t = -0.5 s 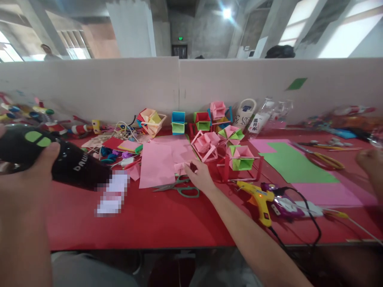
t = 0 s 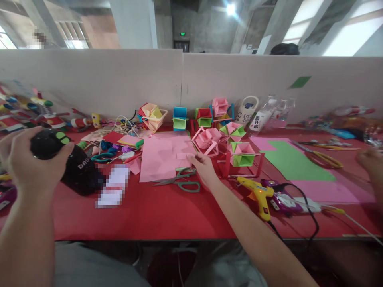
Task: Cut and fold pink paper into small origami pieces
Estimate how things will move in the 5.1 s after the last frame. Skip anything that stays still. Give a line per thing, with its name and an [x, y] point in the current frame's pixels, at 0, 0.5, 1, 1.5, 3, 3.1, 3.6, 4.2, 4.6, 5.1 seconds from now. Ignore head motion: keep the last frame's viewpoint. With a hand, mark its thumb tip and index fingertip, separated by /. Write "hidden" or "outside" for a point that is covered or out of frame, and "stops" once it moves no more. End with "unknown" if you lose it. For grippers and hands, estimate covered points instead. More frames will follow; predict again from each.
small folded pink paper: [184, 159] [184, 154] [189, 152] [187, 157] [181, 159] [182, 159] [183, 161] [185, 156] [176, 154] [186, 154]
right hand: [189, 155]/[189, 160] [190, 154]/[189, 157] [195, 153]/[193, 153] [194, 156]/[192, 156] [185, 165]/[181, 156] [185, 165]/[182, 156] [191, 161]/[184, 156] [192, 159]/[185, 149] [187, 156]/[184, 162] [186, 155]/[182, 158]

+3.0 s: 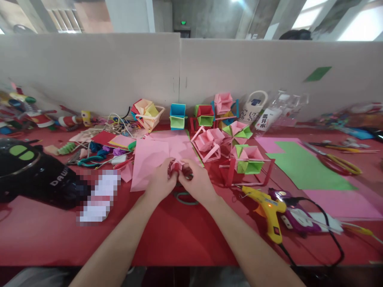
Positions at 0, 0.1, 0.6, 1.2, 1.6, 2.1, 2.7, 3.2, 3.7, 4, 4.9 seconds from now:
small folded pink paper: [178, 165] [178, 166] [180, 168] [182, 164] [171, 161] [182, 161] stops
left hand: [176, 172]/[178, 160] [176, 171]/[178, 161] [179, 175]/[182, 164] [187, 174]/[183, 162] [179, 166]/[173, 155] [183, 172]/[181, 158] [179, 164]/[173, 157] stops
right hand: [181, 173]/[178, 163] [181, 173]/[178, 162] [188, 168]/[181, 163] [190, 166]/[181, 155] [183, 165]/[180, 170] [183, 162]/[178, 165] [181, 166]/[178, 170] [184, 163]/[182, 169] [183, 164]/[181, 164] [182, 165]/[181, 166] [180, 168]/[177, 165]

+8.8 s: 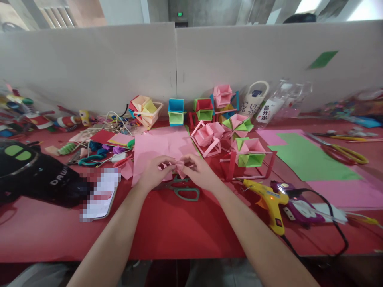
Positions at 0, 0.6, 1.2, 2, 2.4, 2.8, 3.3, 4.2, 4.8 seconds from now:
small folded pink paper: [180, 167] [181, 163] [181, 162] [181, 164] [182, 165] [184, 165] [185, 165] [184, 165] [180, 159]
right hand: [180, 167]/[180, 163] [183, 164]/[184, 170] [183, 162]/[182, 165] [182, 162]/[183, 165] [181, 162]/[183, 161] [183, 160]/[183, 161] [185, 158]/[185, 158] [182, 162]/[181, 155] [186, 157]/[187, 154]

